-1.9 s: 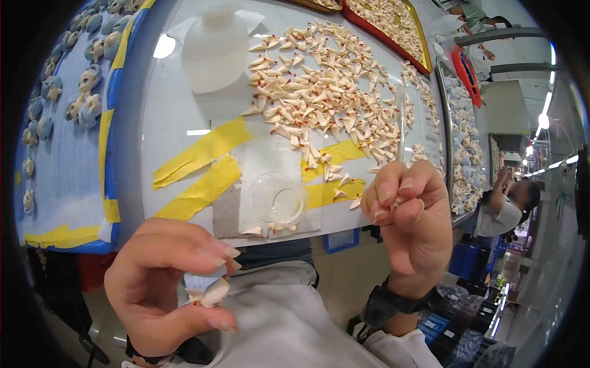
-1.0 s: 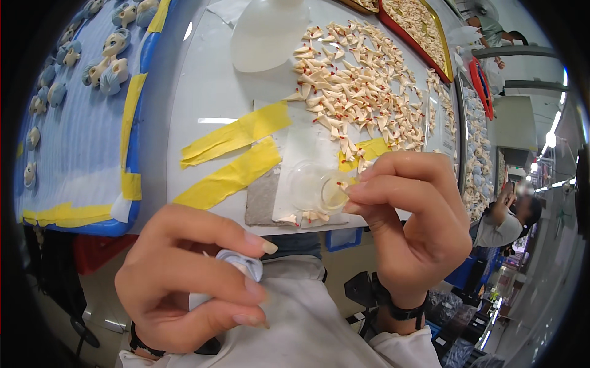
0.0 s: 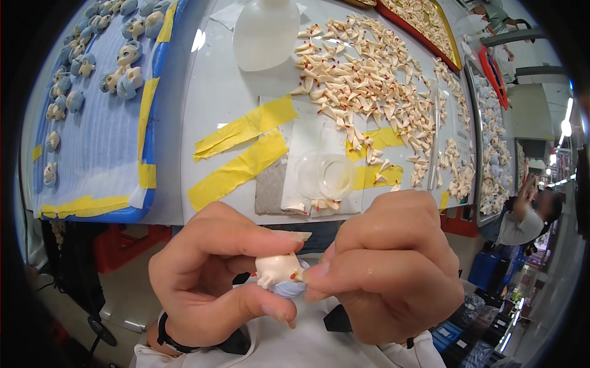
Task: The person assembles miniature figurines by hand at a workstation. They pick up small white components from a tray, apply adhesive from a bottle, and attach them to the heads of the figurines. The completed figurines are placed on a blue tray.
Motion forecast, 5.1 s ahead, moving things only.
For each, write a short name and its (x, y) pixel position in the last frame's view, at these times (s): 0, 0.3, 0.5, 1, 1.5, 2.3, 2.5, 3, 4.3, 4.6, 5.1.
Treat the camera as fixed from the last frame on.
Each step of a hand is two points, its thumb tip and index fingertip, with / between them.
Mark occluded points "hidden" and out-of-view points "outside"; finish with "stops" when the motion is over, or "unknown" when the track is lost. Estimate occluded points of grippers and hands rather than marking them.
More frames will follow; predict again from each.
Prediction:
blue-haired figurine head: (279, 274) (281, 267) (287, 282) (503, 171) (498, 171) hidden hidden hidden hidden hidden hidden
blue-haired figurine head: (53, 141) (53, 141) (53, 141) (53, 141) (62, 143) (67, 144) (85, 131) (98, 135) (150, 240) (123, 214) (173, 237)
small cream red-tipped ear piece: (299, 274) (300, 268) (308, 283) hidden hidden hidden hidden hidden hidden hidden hidden
small cream red-tipped ear piece: hidden hidden hidden hidden hidden hidden hidden hidden (440, 162) (408, 155) (343, 183)
left hand: (297, 322)/(268, 241) (298, 298)/(275, 233) (308, 306)/(278, 264) (126, 233)/(111, 192) (55, 145)/(52, 116) (66, 146)/(66, 129) (78, 140)/(80, 121) (104, 147)/(99, 125) (191, 274)/(204, 206) (198, 275)/(218, 229) (249, 316)/(245, 272)
right hand: (315, 268)/(325, 277) (316, 279)/(322, 266) (304, 312)/(314, 253) (499, 174)/(502, 161) (497, 176)/(506, 163) (457, 156)/(458, 150) (459, 154)/(460, 150) (455, 147)/(459, 143) (439, 171)/(456, 156) (416, 159)/(431, 146) (371, 177)/(371, 156)

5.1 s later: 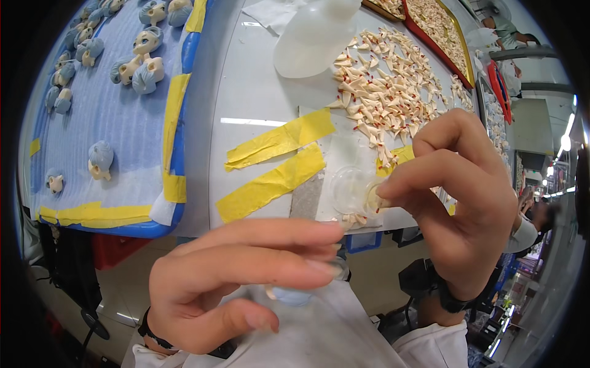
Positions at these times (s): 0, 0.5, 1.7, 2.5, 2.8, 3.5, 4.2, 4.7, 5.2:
blue-haired figurine head: (289, 292) (303, 284) (343, 286) (266, 263) (266, 266) (264, 284) (287, 293) (309, 293) (306, 285)
small cream red-tipped ear piece: (380, 201) (396, 194) hidden (279, 280) (276, 283) (272, 295) (267, 308) (285, 300) (286, 291)
small cream red-tipped ear piece: hidden hidden hidden hidden (448, 130) (377, 192) (382, 272) (351, 299) (330, 287)
left hand: (304, 333)/(295, 290) (333, 325)/(306, 261) (346, 303)/(353, 287) (299, 299)/(263, 244) (295, 305)/(259, 244) (314, 333)/(271, 310) (299, 319)/(285, 273) (314, 319)/(308, 272) (319, 322)/(292, 258)
right hand: (404, 197)/(410, 180) (416, 214)/(428, 205) (359, 289)/(374, 303) (430, 143)/(432, 137) (456, 134)/(458, 129) (401, 198)/(408, 196) (386, 262)/(410, 262) (350, 298)/(379, 287) (342, 279)/(354, 284)

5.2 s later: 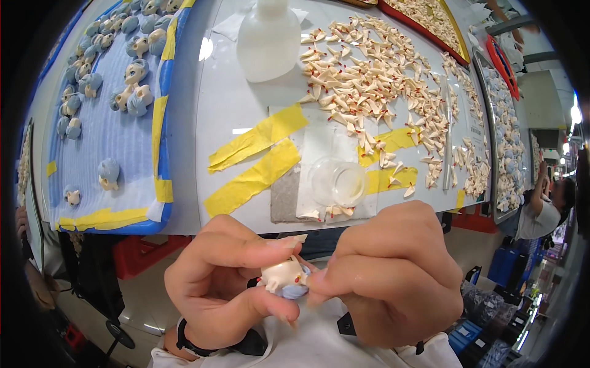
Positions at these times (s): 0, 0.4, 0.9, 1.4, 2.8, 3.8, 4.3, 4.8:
blue-haired figurine head: (286, 277) (343, 272) (512, 159) (516, 168) hidden hidden hidden hidden
blue-haired figurine head: (109, 174) (109, 174) (109, 174) (131, 148) (151, 240) (215, 267) (235, 258) (285, 287)
small cream red-tipped ear piece: hidden hidden hidden hidden (504, 143) (364, 186) (349, 176) (418, 248)
left hand: (296, 315)/(267, 248) (341, 306)/(330, 281) (80, 206)/(83, 176) (114, 180)/(115, 150) (145, 295)/(121, 217) (229, 323)/(240, 250) (258, 309)/(232, 224) (303, 332)/(278, 258)
right hand: (320, 271)/(325, 275) (348, 322)/(360, 242) (514, 162)/(514, 159) (513, 170)/(521, 152) (508, 144)/(508, 136) (392, 176)/(394, 165) (387, 159)/(382, 153) (424, 251)/(432, 221)

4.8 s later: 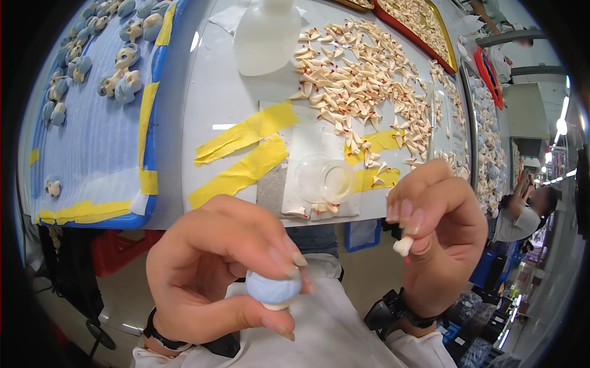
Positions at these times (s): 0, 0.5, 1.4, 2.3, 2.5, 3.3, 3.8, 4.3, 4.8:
blue-haired figurine head: (273, 286) (309, 266) (297, 260) (206, 241) (203, 240) (218, 245) (233, 256) (247, 264) (267, 273)
small cream red-tipped ear piece: (404, 247) (370, 302) hidden (200, 260) (194, 258) (209, 262) hidden hidden hidden
small cream red-tipped ear piece: hidden hidden hidden (387, 114) (411, 107) (461, 205) (448, 186) (442, 175) (359, 186)
left hand: (295, 331)/(266, 256) (334, 313)/(304, 239) (317, 282)/(300, 258) (255, 289)/(189, 207) (251, 286)/(185, 207) (256, 287)/(207, 213) (275, 316)/(234, 262) (269, 320)/(244, 274) (278, 303)/(264, 256)
right hand: (411, 249)/(416, 221) (362, 293)/(396, 283) (315, 282)/(329, 279) (403, 113)/(408, 107) (425, 114)/(425, 104) (470, 211)/(465, 194) (444, 196)/(461, 176) (438, 179)/(455, 171) (378, 199)/(378, 183)

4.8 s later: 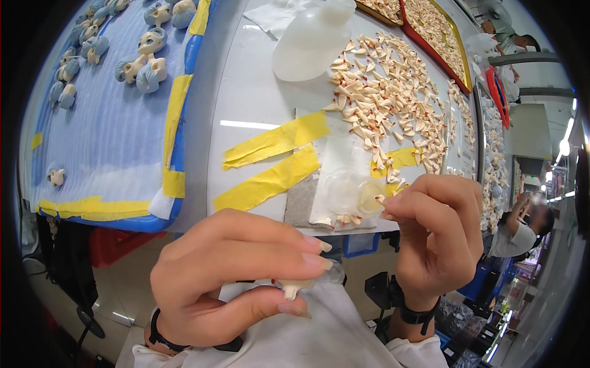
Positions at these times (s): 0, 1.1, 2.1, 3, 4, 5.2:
blue-haired figurine head: (293, 281) (308, 287) (500, 182) hidden hidden hidden
blue-haired figurine head: hidden hidden hidden hidden (58, 129) (272, 258)
small cream red-tipped ear piece: (382, 200) (326, 286) hidden hidden hidden hidden
small cream red-tipped ear piece: hidden hidden hidden hidden (476, 183) (373, 200)
left hand: (305, 310)/(296, 265) (322, 325)/(286, 255) (51, 100)/(61, 63) (106, 86)/(128, 51) (66, 149)/(51, 115) (320, 318)/(271, 240)
right hand: (397, 213)/(401, 200) (333, 276)/(355, 284) (498, 187)/(502, 174) (462, 156)/(464, 149) (481, 191)/(485, 186) (401, 192)/(402, 179)

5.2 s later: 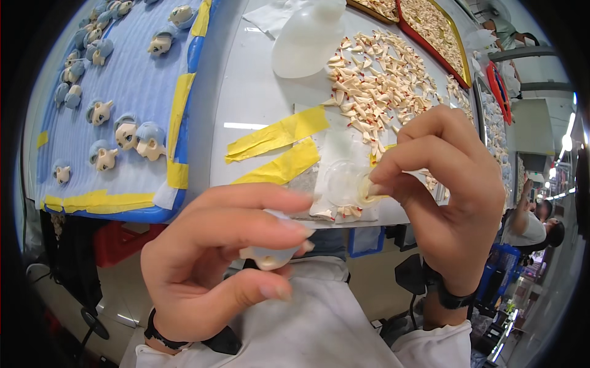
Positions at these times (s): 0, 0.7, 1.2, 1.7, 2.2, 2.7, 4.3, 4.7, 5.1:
blue-haired figurine head: (272, 243) (326, 279) (272, 240) (234, 232) (244, 236) (270, 268) (307, 265) (504, 183) (504, 190)
small cream red-tipped ear piece: (372, 190) (347, 287) (286, 252) (245, 241) (238, 259) hidden hidden hidden hidden
small cream red-tipped ear piece: hidden hidden hidden (397, 124) (456, 156) (415, 193) (330, 271) hidden hidden
left hand: (319, 304)/(271, 226) (344, 312)/(322, 261) (328, 299)/(257, 201) (272, 267)/(233, 206) (299, 287)/(238, 214) (320, 332)/(263, 268) (334, 317)/(293, 248) (246, 255)/(168, 150) (69, 157)/(63, 108)
right hand: (400, 183)/(400, 169) (337, 279)/(379, 279) (457, 163)/(470, 140) (415, 122)/(415, 113) (457, 161)/(464, 145) (408, 193)/(428, 180) (337, 286)/(366, 250) (500, 185)/(503, 172) (501, 193)/(505, 183)

